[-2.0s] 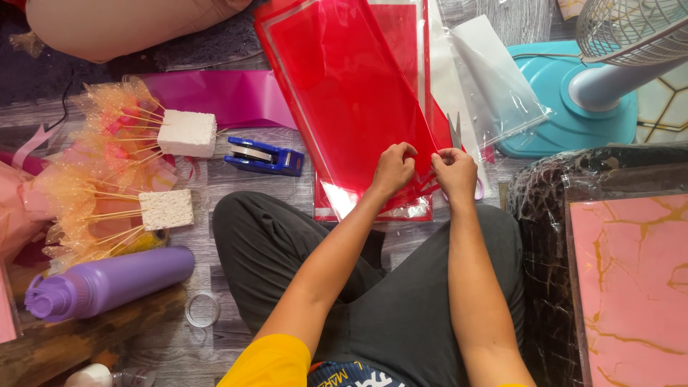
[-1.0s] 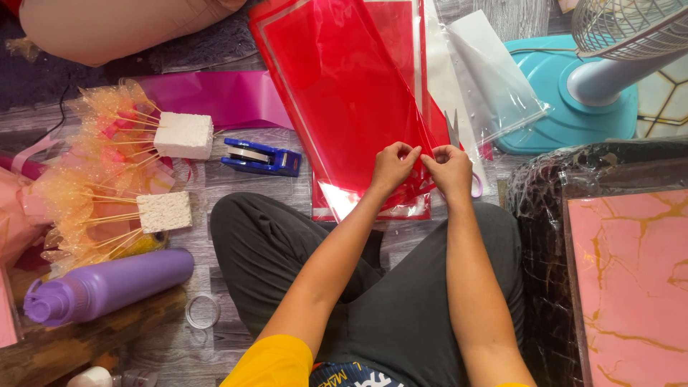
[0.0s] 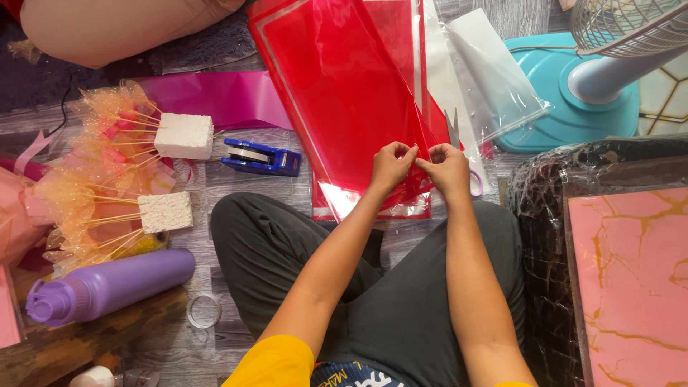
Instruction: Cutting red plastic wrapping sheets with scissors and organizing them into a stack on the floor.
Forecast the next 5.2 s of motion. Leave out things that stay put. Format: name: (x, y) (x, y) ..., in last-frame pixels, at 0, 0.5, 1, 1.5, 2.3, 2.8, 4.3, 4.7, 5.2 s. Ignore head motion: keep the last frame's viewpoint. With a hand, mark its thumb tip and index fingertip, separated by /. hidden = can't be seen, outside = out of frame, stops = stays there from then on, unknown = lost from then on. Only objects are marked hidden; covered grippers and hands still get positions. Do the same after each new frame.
red plastic wrapping sheet: (344, 92) (344, 94) (346, 94) (346, 95) (339, 95) (366, 94) (192, 37) (350, 130) (362, 139)
left hand: (418, 148)/(413, 152) (410, 152)/(407, 142) (411, 150)/(412, 152) (404, 156)/(412, 147) (389, 141)/(397, 128) (341, 184)/(344, 174) (370, 193)/(365, 172) (311, 161)/(326, 152) (334, 137)/(330, 137)
right hand: (412, 160)/(426, 155) (423, 155)/(431, 154) (422, 155)/(430, 154) (432, 158)/(443, 146) (395, 169)/(390, 152) (425, 142)/(427, 143) (238, 25)/(180, 33) (430, 204)/(370, 193) (462, 193)/(470, 173)

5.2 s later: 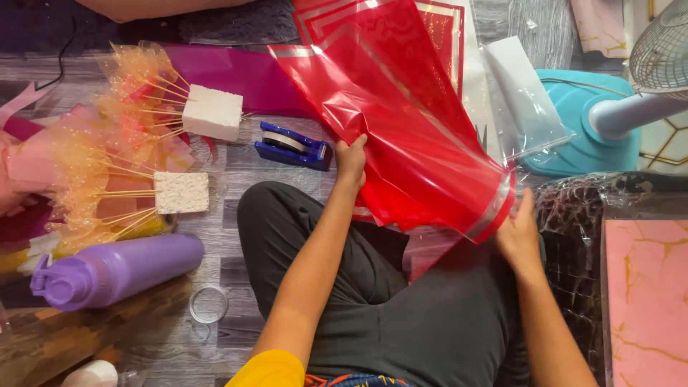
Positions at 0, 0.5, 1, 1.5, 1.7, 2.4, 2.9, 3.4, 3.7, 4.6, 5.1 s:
red plastic wrapping sheet: (398, 140) (355, 104) (372, 100) (378, 101) (386, 102) (362, 94) (365, 95) (366, 97) (369, 98) stops
left hand: (366, 135)/(360, 134) (340, 126)/(330, 121) (368, 127)/(359, 132) (368, 138)/(362, 146) (370, 139)/(367, 148) (375, 140)/(379, 150) (374, 143)/(388, 150) (371, 142)/(378, 152) (368, 140)/(382, 153) (374, 143)/(375, 152) (361, 143)/(377, 153)
right hand: (496, 202)/(503, 184) (452, 153)/(462, 145) (487, 147)/(483, 150) (472, 151)/(477, 151) (487, 138)/(491, 136) (383, 145)/(381, 128) (378, 147)/(377, 139) (379, 145)/(380, 134) (380, 146)/(383, 139) (391, 169)/(393, 150) (391, 163)/(391, 155)

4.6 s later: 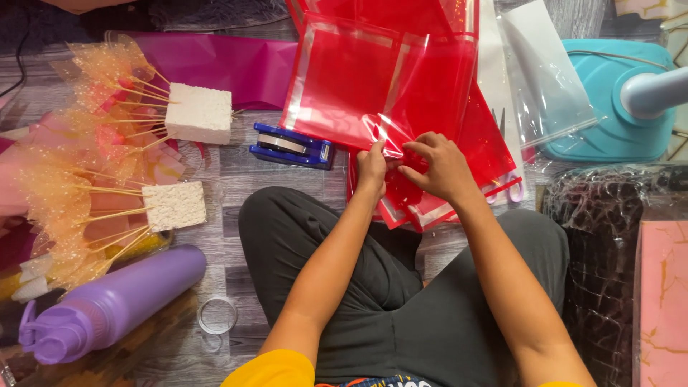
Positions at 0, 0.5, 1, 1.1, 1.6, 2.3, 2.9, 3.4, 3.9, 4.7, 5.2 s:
left hand: (383, 138)/(383, 147) (368, 138)/(385, 147) (370, 138)/(387, 149) (369, 137)/(386, 148) (375, 134)/(390, 147) (383, 141)/(386, 146) (386, 141)/(392, 150) (428, 125)/(440, 125) (429, 125)/(438, 109) (432, 128)/(448, 108) (433, 130)/(447, 111)
right hand: (403, 170)/(405, 148) (404, 162)/(403, 153) (403, 159)/(404, 152) (403, 158)/(405, 151) (404, 159)/(405, 152) (443, 146)/(466, 136) (441, 138)/(453, 129) (447, 127)/(459, 109) (447, 124)/(460, 106) (494, 201)/(512, 189) (489, 195)/(529, 180)

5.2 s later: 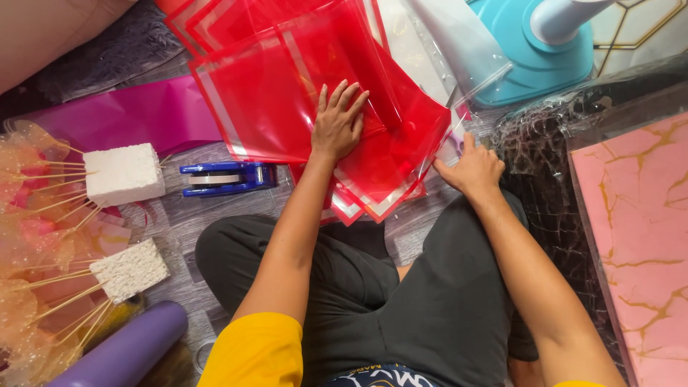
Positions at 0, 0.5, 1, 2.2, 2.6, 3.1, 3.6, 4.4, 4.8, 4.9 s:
purple-handled scissors: (451, 124) (450, 116) (457, 148) (419, 137) (419, 137) (414, 123) (410, 106) (386, 3) (449, 136) (448, 125)
left hand: (362, 114)/(369, 91) (363, 113)/(369, 90) (363, 115)/(370, 92) (377, 125)/(373, 91) (378, 126)/(373, 92) (378, 126)/(372, 91) (377, 126)/(372, 91) (375, 125)/(370, 90) (365, 123)/(354, 89) (358, 127)/(351, 94)
right hand: (433, 161)/(467, 135) (437, 158)/(459, 137) (465, 182)/(477, 160) (419, 169)/(437, 147) (422, 168)/(436, 147) (419, 150)/(432, 136) (419, 129)/(427, 117) (388, 22)/(400, 15) (448, 153)/(462, 148) (439, 138)/(443, 128)

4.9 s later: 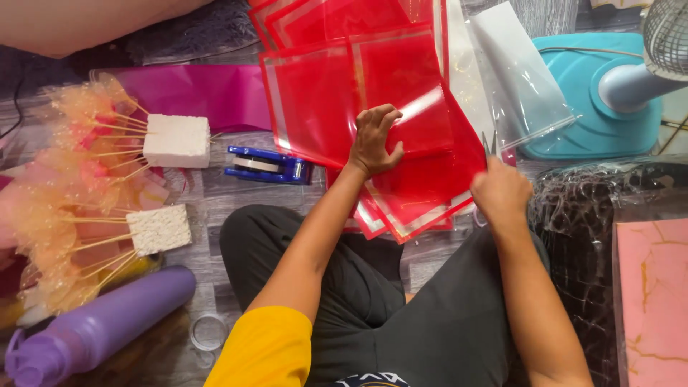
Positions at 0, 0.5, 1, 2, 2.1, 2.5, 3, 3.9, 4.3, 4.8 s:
purple-handled scissors: (491, 164) (493, 186) stops
red plastic wrapping sheet: (344, 100) (344, 100) (344, 100) (358, 87) (361, 93) (357, 102) (357, 101) (366, 109) (390, 104) (470, 100)
small red plastic piece: (402, 91) (401, 89) (399, 90) (351, 135) (370, 180) (380, 189) (227, 185) (183, 201) (154, 191) (193, 207)
left hand: (402, 146)/(404, 114) (405, 137)/(407, 130) (384, 111)/(363, 115) (353, 180)/(345, 173) (352, 196)/(343, 185) (362, 205)/(351, 179) (220, 221)/(197, 199) (157, 246)/(138, 236) (143, 240)/(117, 226) (186, 240)/(154, 228)
right hand: (480, 175)/(486, 166) (426, 151)/(441, 131) (422, 152)/(438, 130) (420, 153)/(446, 134) (424, 145)/(443, 138) (424, 154)/(443, 156) (421, 155)/(451, 143) (436, 148)/(438, 147) (456, 142)/(456, 139) (476, 167)/(483, 173)

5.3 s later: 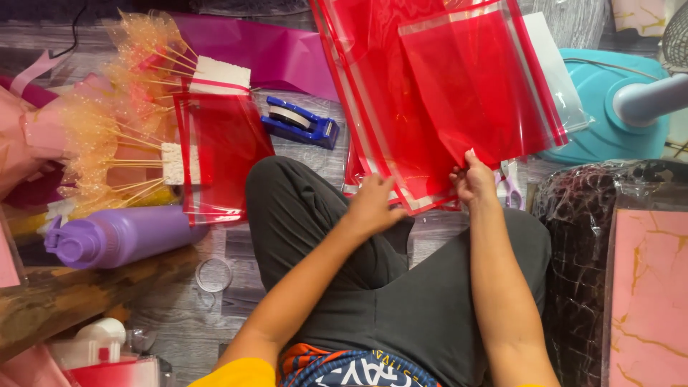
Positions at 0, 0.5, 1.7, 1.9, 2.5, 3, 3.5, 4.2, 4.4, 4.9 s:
left hand: (401, 211)/(394, 176) (405, 188)/(412, 186) (374, 166)/(379, 168) (376, 156)/(378, 169) (379, 158)/(378, 171) (375, 161)/(374, 166) (380, 155)/(374, 163) (372, 147)/(375, 163) (377, 146)/(376, 164) (378, 150)/(373, 168)
right hand: (467, 148)/(462, 155) (432, 194)/(438, 175) (417, 187)/(411, 187) (413, 187)/(412, 184) (416, 192)/(419, 186) (439, 166)/(445, 170) (421, 184)/(410, 184) (408, 188)/(404, 182) (407, 190)/(405, 185) (400, 204)/(400, 196)

